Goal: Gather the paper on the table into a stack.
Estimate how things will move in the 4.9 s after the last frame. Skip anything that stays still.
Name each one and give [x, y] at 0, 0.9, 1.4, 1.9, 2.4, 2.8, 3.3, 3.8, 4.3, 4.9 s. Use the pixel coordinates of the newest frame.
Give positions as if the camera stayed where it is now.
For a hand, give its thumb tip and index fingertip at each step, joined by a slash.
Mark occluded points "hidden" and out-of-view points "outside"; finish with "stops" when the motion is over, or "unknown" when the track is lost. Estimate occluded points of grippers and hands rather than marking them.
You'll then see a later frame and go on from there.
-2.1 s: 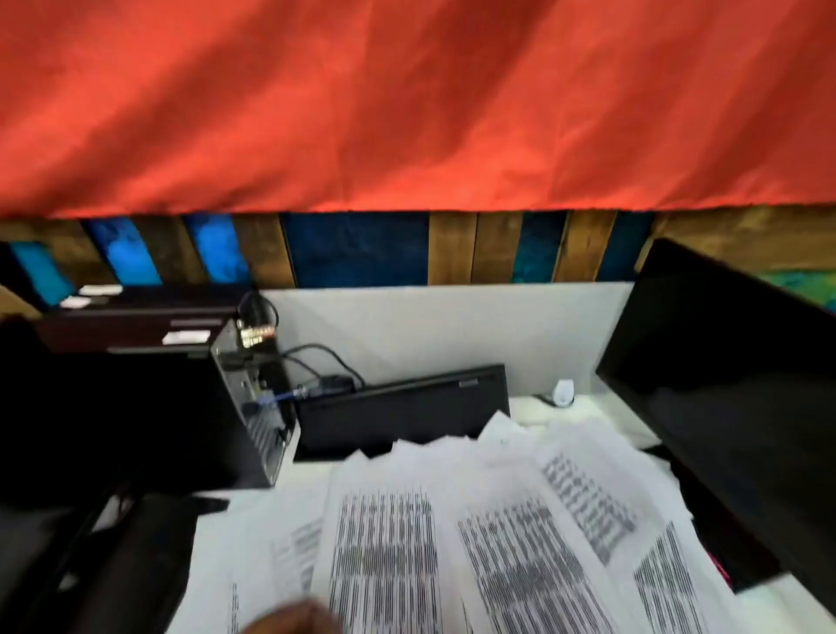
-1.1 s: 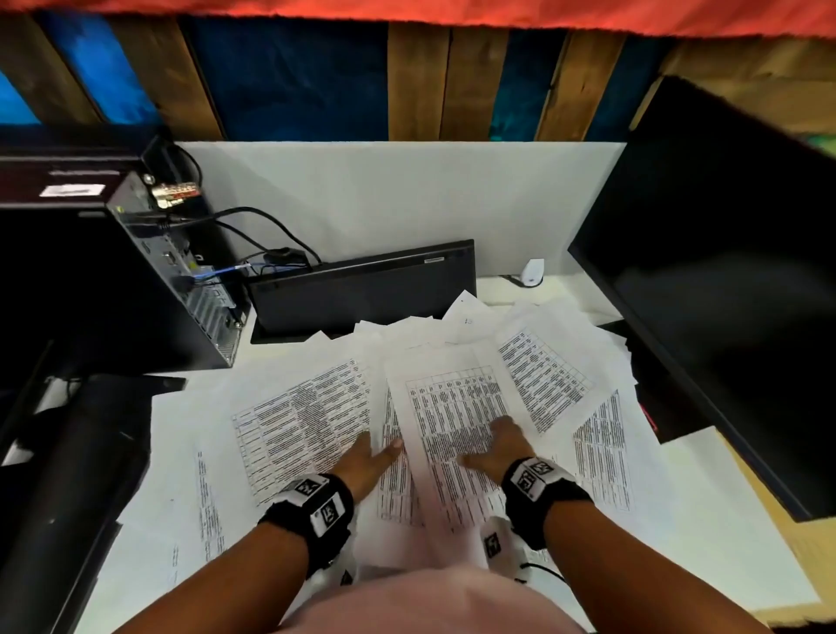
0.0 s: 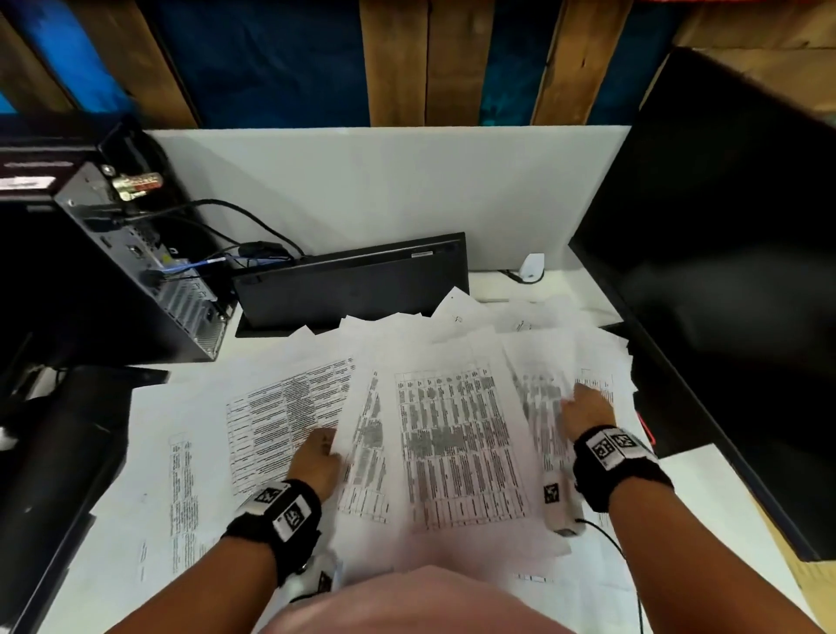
stack of printed papers: [451, 447] [464, 451] [467, 446] [436, 449] [450, 457] [447, 454] [419, 457] [372, 438] [332, 461] [326, 464]
printed table sheet: [287, 425] [304, 431] [289, 520] [318, 436] [303, 471] [309, 295] hidden hidden hidden hidden
bunch of printed sheets: hidden hidden hidden hidden hidden hidden [521, 429] [493, 458] [465, 460] [421, 422]
left hand: [335, 457]/[343, 438] [308, 413]/[298, 333] [309, 453]/[317, 408] [291, 372]/[286, 369] [261, 469]/[257, 431] [240, 306]/[240, 294] [393, 459]/[366, 451] [343, 447]/[330, 440] [303, 473]/[286, 479] [301, 478]/[279, 460]
right hand: [568, 401]/[573, 398] [511, 429]/[513, 413] [512, 432]/[514, 421] [485, 427]/[490, 419] [489, 468]/[514, 428] [499, 450]/[506, 427] [469, 452]/[483, 422] [496, 433]/[552, 413] [483, 444]/[552, 432] [419, 433]/[460, 416]

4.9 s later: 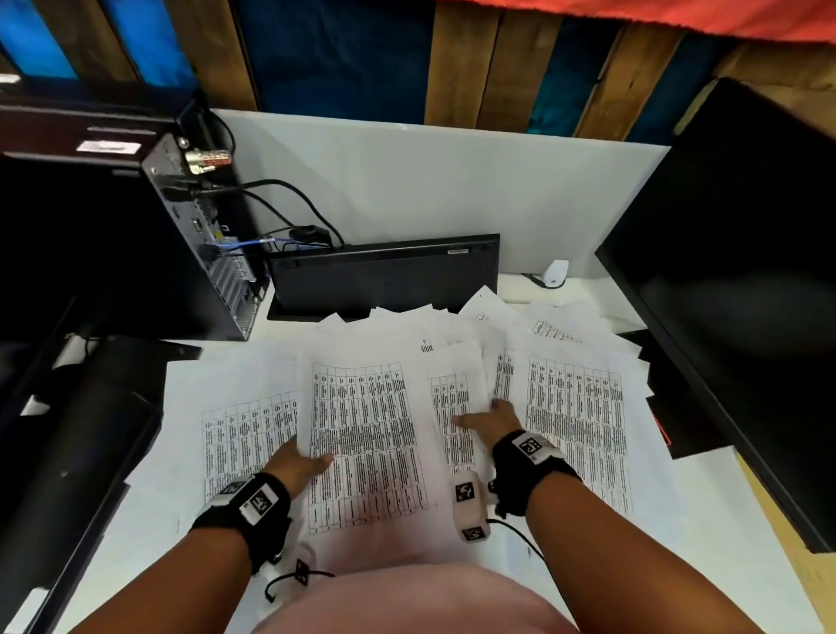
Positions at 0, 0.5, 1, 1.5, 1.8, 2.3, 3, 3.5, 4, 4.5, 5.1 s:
stack of printed papers: [366, 444] [363, 441] [402, 454] [388, 451] [398, 450] [397, 446] [386, 455] [399, 432] [400, 427] [402, 427] [423, 427]
bunch of printed sheets: [453, 412] [492, 365] hidden hidden hidden hidden hidden hidden hidden hidden hidden
bunch of printed sheets: [575, 418] [575, 418] [575, 418] [581, 424] [577, 430] [605, 348] [504, 330] hidden hidden hidden hidden
bunch of printed sheets: hidden hidden hidden hidden hidden hidden hidden [563, 362] [561, 358] [662, 203] hidden
left hand: [338, 457]/[312, 441] [325, 435]/[318, 427] [332, 419]/[316, 395] [339, 439]/[315, 393] [355, 427]/[331, 417] [352, 446]/[316, 416] [351, 423]/[365, 413] [369, 450]/[330, 392] [366, 447]/[336, 400] [367, 449]/[331, 383] [356, 418]/[343, 427]
right hand: [451, 422]/[486, 408] [539, 332]/[542, 312] [469, 424]/[480, 403] [513, 414]/[553, 398] [588, 450]/[661, 464] [676, 328]/[681, 322] [569, 321]/[573, 315] [460, 429]/[466, 396] [565, 402]/[591, 407] [718, 275]/[721, 267] [492, 439]/[524, 402]

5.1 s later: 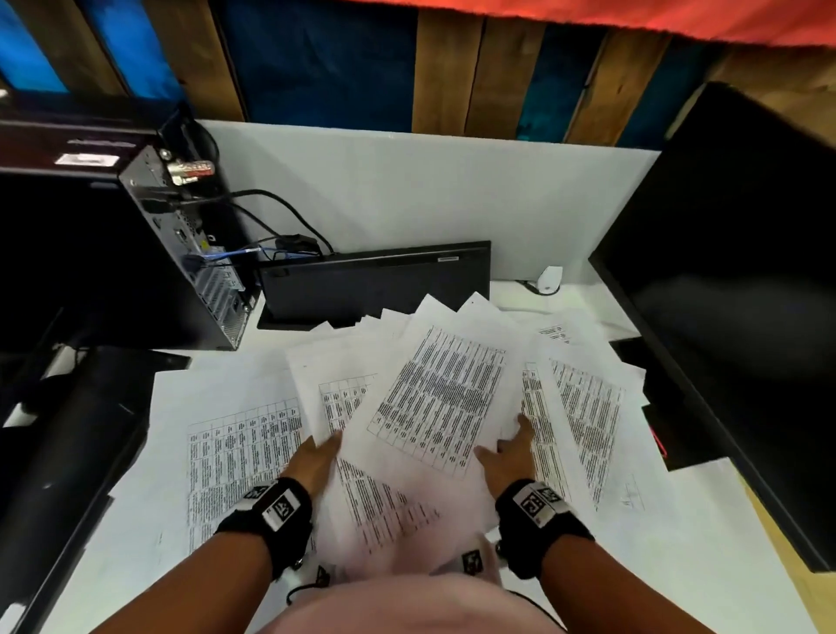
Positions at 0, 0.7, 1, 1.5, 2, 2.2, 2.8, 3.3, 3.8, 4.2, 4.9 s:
stack of printed papers: [411, 438] [428, 439] [413, 439] [395, 440] [393, 441] [392, 442] [405, 437] [401, 446] [392, 441] stops
bunch of printed sheets: [538, 425] [538, 425] [538, 425] [537, 396] [523, 363] [550, 276] hidden hidden hidden hidden hidden
bunch of printed sheets: [588, 418] [588, 418] [588, 418] [588, 418] [588, 418] [588, 418] [588, 418] [588, 418] [560, 413] [558, 415] [570, 301]
left hand: [342, 429]/[331, 438] [343, 417]/[328, 425] [324, 381]/[319, 389] [356, 449]/[324, 409] [345, 458]/[320, 404] [347, 457]/[343, 392] [360, 430]/[332, 434] [377, 417]/[350, 415] [344, 438]/[319, 419] [354, 453]/[318, 429] [346, 449]/[366, 415]
right hand: [481, 450]/[515, 412] [512, 442]/[512, 440] [488, 437]/[493, 408] [519, 424]/[578, 421] [553, 378]/[558, 364] [620, 307]/[619, 290] [451, 434]/[489, 415] [484, 417]/[480, 425] [561, 424]/[633, 423] [589, 429]/[610, 427] [608, 317]/[633, 304]

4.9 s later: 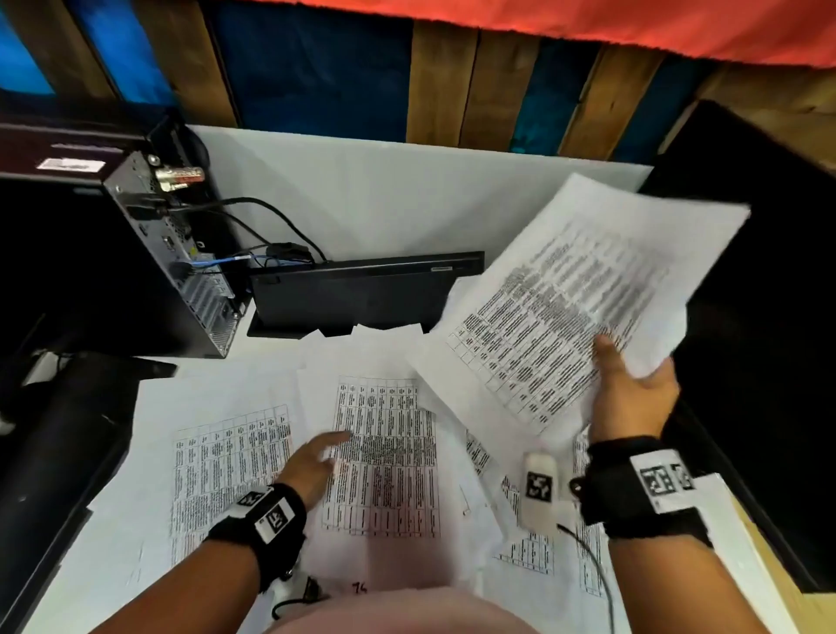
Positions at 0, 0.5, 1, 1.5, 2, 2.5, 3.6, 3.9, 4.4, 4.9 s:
stack of printed papers: [384, 455] [386, 462] [415, 456] [409, 455] [418, 455] [401, 458] stops
bunch of printed sheets: [562, 320] [435, 429] hidden hidden hidden hidden hidden hidden hidden hidden
bunch of printed sheets: hidden [542, 365] [542, 365] [542, 365] [542, 365] [542, 365] [540, 371] [541, 381] [598, 237] hidden
left hand: [335, 462]/[356, 427] [348, 462]/[353, 445] [346, 419]/[340, 412] [351, 411]/[319, 400] [335, 439]/[322, 417] [373, 449]/[319, 388] [337, 470]/[322, 430] [335, 470]/[323, 436] [339, 468]/[318, 398] [352, 414]/[357, 439]
right hand: [600, 332]/[626, 320] [485, 439]/[531, 412] [512, 402]/[509, 393] [486, 403]/[489, 392] [495, 433]/[494, 410] [434, 430]/[449, 405] [540, 405]/[556, 402] [533, 394]/[551, 412] [632, 271]/[660, 244] [465, 413]/[473, 390]

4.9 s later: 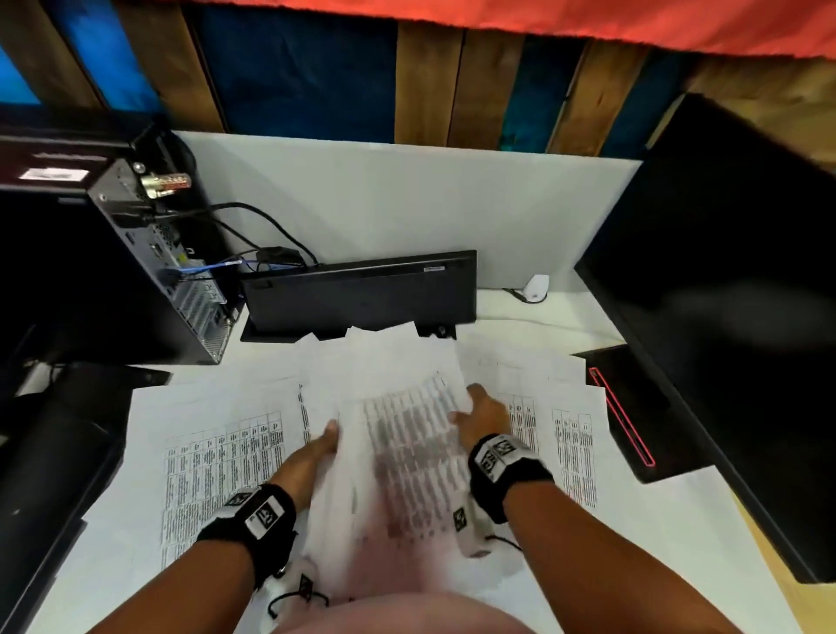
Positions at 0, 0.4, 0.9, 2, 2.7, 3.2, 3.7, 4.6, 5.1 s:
stack of printed papers: [392, 457] [388, 459] [393, 460] [389, 468] [400, 456] [401, 462] [402, 470] [410, 472] [409, 473]
bunch of printed sheets: [542, 438] [542, 438] [530, 443] [519, 323] hidden hidden hidden hidden hidden
bunch of printed sheets: [219, 473] [219, 473] [219, 473] [219, 473] [219, 473] [219, 473] [236, 504] [242, 495] [175, 470]
left hand: [345, 417]/[352, 442] [337, 465]/[320, 438] [342, 479]/[310, 427] [339, 474]/[313, 424] [356, 469]/[335, 402] [278, 462]/[266, 435] [193, 520]/[142, 528] [188, 515]/[137, 529] [86, 495]/[70, 499]
right hand: [460, 413]/[468, 390] [555, 432]/[611, 455] [514, 455]/[578, 443] [560, 319]/[577, 306] [436, 444]/[474, 431] [437, 452]/[448, 442] [426, 460]/[448, 450] [446, 460]/[461, 450] [446, 461]/[460, 452]

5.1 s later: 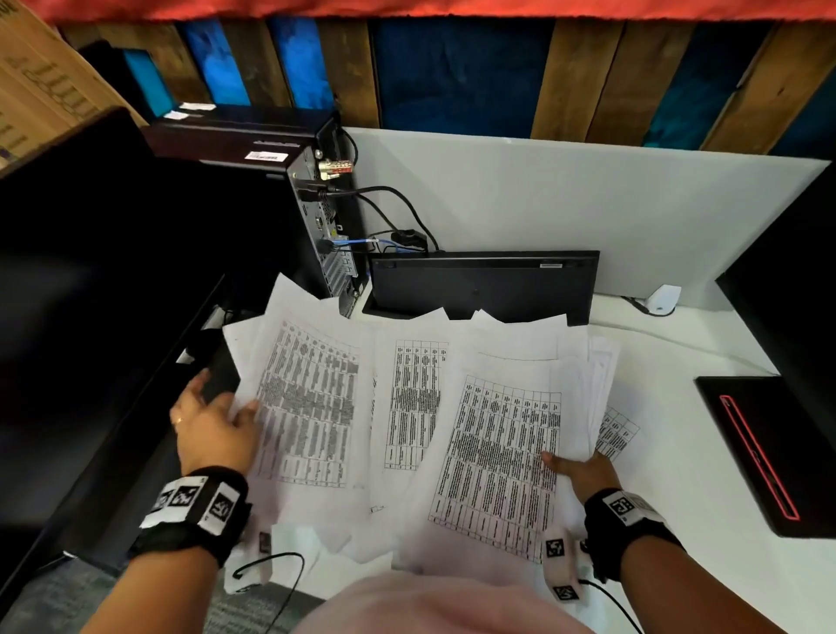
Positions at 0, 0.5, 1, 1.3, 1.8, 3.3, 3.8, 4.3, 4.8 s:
stack of printed papers: [499, 460] [499, 460] [507, 483] [490, 438] [491, 436] [509, 451] stops
bunch of printed sheets: [307, 405] [292, 299] [417, 332] [476, 394] hidden hidden hidden hidden hidden
bunch of printed sheets: hidden hidden hidden [392, 420] [392, 420] [382, 388] [385, 389] [371, 396] [369, 395]
left hand: [250, 406]/[239, 407] [207, 293]/[204, 281] [333, 315]/[328, 286] [400, 376]/[399, 349] [441, 438]/[412, 406] [362, 423]/[342, 424] [376, 425]/[365, 428] [346, 426]/[312, 389] [346, 416]/[289, 392]
right hand: [539, 456]/[555, 452] [543, 453]/[556, 449] [557, 447]/[560, 448] [543, 462]/[548, 449] [542, 482]/[553, 469] [548, 471]/[561, 466] stops

